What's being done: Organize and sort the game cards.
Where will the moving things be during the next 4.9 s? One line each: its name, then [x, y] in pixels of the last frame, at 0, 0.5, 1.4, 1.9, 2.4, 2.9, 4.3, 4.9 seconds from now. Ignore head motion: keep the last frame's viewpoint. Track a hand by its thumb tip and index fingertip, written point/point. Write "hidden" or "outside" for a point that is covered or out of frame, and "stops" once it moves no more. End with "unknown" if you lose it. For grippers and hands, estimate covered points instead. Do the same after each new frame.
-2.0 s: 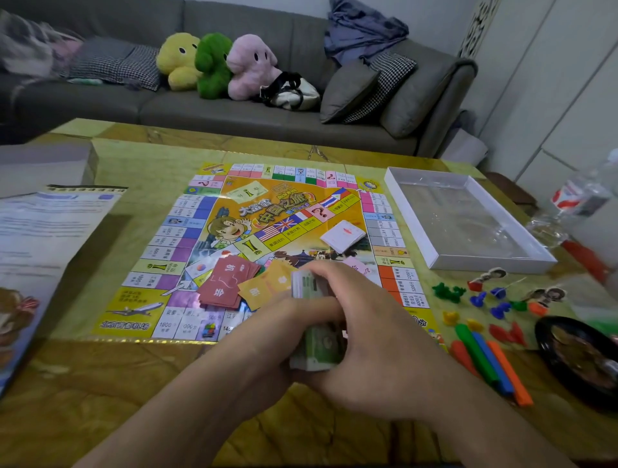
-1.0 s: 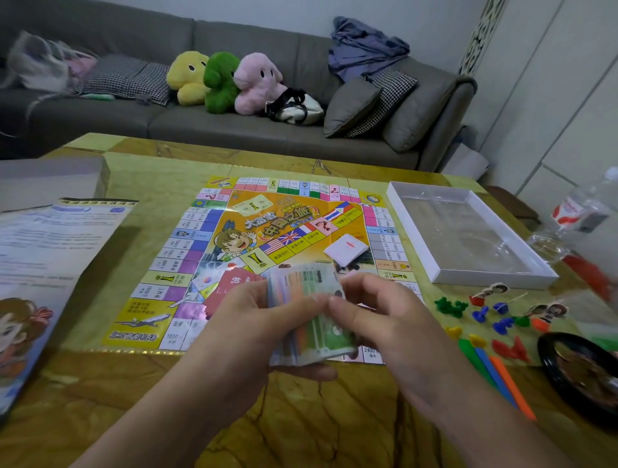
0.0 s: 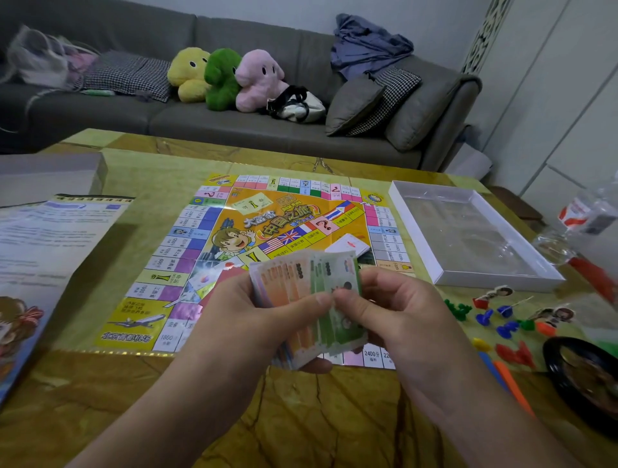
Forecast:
multicolored stack of play money: [304, 307] [222, 266] [179, 250] [181, 248] [184, 244] [192, 252] [287, 310] [288, 308]
green play money bundle: hidden [303, 321] outside outside [218, 363] [212, 382] [213, 397] [213, 397]
left hand: [328, 304]/[330, 292] [239, 258]/[237, 253] [194, 247]/[189, 237] [197, 246]/[192, 235] [197, 240]/[195, 229] [210, 248]/[207, 242] [308, 309]/[316, 299] [301, 299]/[305, 286]
right hand: [339, 294]/[332, 286] [309, 323]/[305, 315] [250, 369]/[248, 346] outside [238, 359]/[236, 348] [186, 439]/[195, 379] [314, 305]/[309, 285] [331, 298]/[319, 282]

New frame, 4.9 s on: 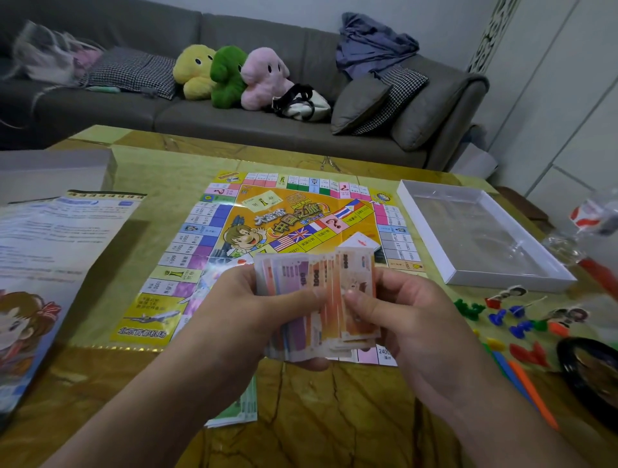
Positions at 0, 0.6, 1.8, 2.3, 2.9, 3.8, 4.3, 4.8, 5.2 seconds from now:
multicolored stack of play money: [309, 305] [259, 286] [187, 231] [216, 258] [314, 303] [311, 304] [284, 287] [314, 303] [347, 317]
orange play money bundle: [352, 297] [360, 301] [125, 369] [213, 360] stops
purple play money bundle: hidden hidden hidden hidden [349, 299] [379, 301] [365, 362] [378, 390] [378, 390]
left hand: [324, 297]/[326, 284] [281, 275]/[277, 265] [201, 219]/[193, 216] [235, 248]/[234, 247] [324, 303]/[342, 297] [324, 293]/[322, 289] [297, 278]/[295, 274] [330, 292]/[333, 285] [357, 300]/[366, 300]
right hand: [351, 296]/[339, 279] [364, 286]/[361, 297] [155, 389]/[177, 345] [236, 368]/[223, 342] [346, 302]/[349, 301] [377, 303]/[369, 295] [363, 365]/[366, 311] [372, 339]/[373, 316] [371, 308]/[371, 308]

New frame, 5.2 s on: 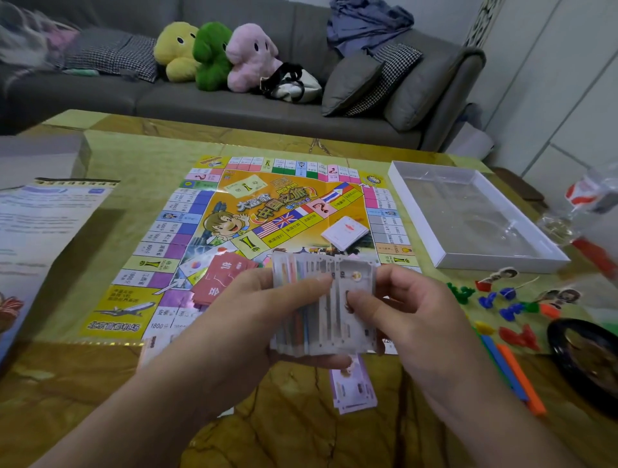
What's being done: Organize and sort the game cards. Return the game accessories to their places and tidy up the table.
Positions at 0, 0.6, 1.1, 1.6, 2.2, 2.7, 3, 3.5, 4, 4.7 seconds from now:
multicolored stack of play money: [323, 305] [318, 299] [320, 300] [320, 302] [324, 305] [319, 309] [305, 308] [311, 308] [308, 301] [332, 309]
gray play money bundle: hidden [365, 300] [367, 299] [361, 305] [368, 306] [358, 305] [362, 299] [375, 299] [402, 323] [462, 350]
left hand: [332, 287]/[344, 286] [331, 298]/[330, 275] [337, 299]/[343, 275] [334, 298]/[332, 277] [340, 290]/[356, 284] [330, 295]/[339, 285] [327, 293]/[343, 283] [342, 300]/[338, 278] [332, 293]/[326, 274] [356, 303]/[350, 283]
right hand: [350, 294]/[350, 294] [362, 292]/[358, 282] [369, 295]/[348, 278] [363, 299]/[342, 284] [369, 300]/[341, 279] [363, 299]/[345, 287] [366, 289]/[356, 282] [369, 288]/[357, 279] [407, 339]/[404, 321] [461, 358]/[470, 338]

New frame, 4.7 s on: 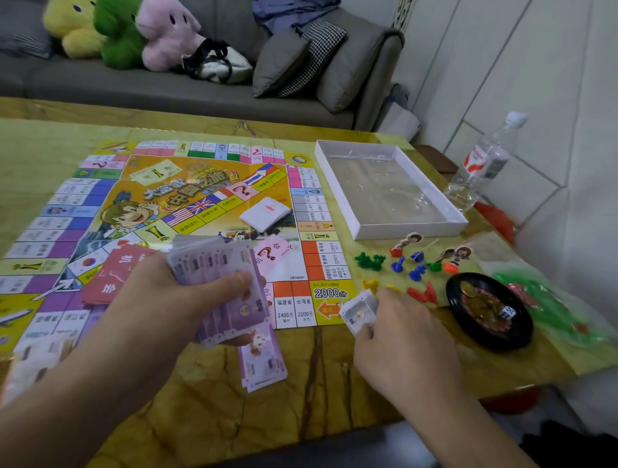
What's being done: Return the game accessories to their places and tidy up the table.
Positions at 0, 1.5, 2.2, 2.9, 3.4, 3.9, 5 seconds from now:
multicolored stack of play money: [224, 290] [246, 297] [222, 287] [170, 266] [184, 273] [222, 298] [207, 283]
gray play money bundle: [359, 313] hidden hidden [314, 347] stops
pinkish purple play money bundle: hidden hidden [268, 268] [252, 336] [240, 338] [234, 358] [234, 358]
left hand: [248, 280]/[245, 262] [268, 279]/[281, 273] [239, 272]/[253, 261] [191, 254]/[189, 239] [205, 262]/[204, 250] [246, 280]/[258, 271] [228, 271]/[226, 257]
right hand: [363, 320]/[371, 301] [261, 287]/[270, 275] [276, 266]/[267, 253] [258, 324]/[261, 310] [214, 341]/[263, 288] [239, 286]/[246, 269] [315, 281]/[314, 282]

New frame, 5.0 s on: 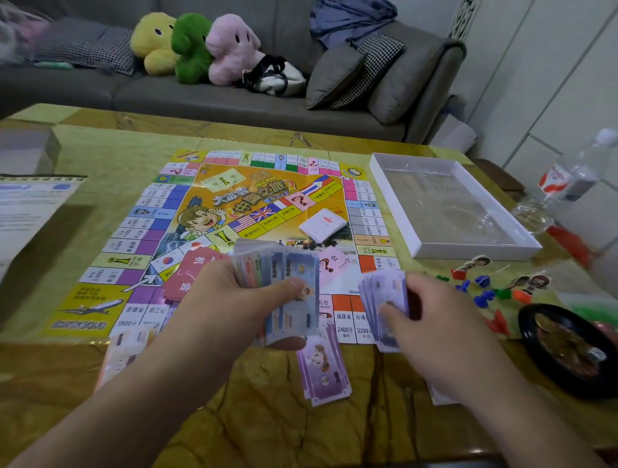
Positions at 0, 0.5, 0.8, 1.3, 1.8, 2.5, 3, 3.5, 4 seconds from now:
multicolored stack of play money: [284, 292] [283, 293] [291, 296] [297, 299] [313, 302] [290, 296] [294, 300] [286, 297] [260, 295]
indigo play money bundle: [386, 307] [382, 338] [382, 337] [380, 350] [390, 371] stops
light blue play money bundle: hidden hidden hidden hidden [350, 291] [358, 286] [353, 290] [347, 290] [318, 296]
left hand: [305, 283]/[302, 269] [307, 285]/[303, 269] [312, 287]/[309, 274] [319, 287]/[315, 272] [329, 298]/[334, 276] [318, 293]/[318, 267] [317, 288]/[322, 276] [318, 290]/[322, 279] [288, 284]/[286, 279]
right hand: [383, 299]/[382, 301] [382, 349]/[386, 324] [378, 342]/[387, 319] [373, 325]/[375, 303] [347, 292]/[346, 282] [361, 285]/[355, 275] [353, 283]/[342, 275] [342, 284]/[334, 281] [332, 287]/[323, 284]

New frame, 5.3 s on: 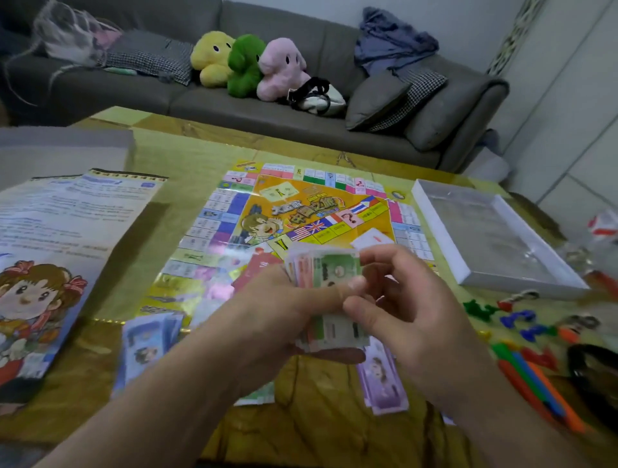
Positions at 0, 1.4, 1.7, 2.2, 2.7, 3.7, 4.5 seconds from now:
multicolored stack of play money: [328, 299] [371, 302] [355, 299] [312, 271] [263, 239] [377, 309] [377, 313]
green play money bundle: hidden [411, 300] [400, 302] [385, 306] [246, 366] hidden hidden
left hand: [360, 285]/[369, 280] [383, 300]/[382, 285] [381, 299]/[377, 282] [330, 277]/[327, 266] [284, 241]/[277, 234] [391, 310]/[391, 295] [397, 304]/[403, 303]
right hand: [346, 309]/[353, 268] [408, 295]/[400, 283] [395, 295]/[382, 287] [390, 305]/[393, 304] [251, 341]/[266, 325] [417, 288]/[416, 293] [405, 297]/[399, 288]

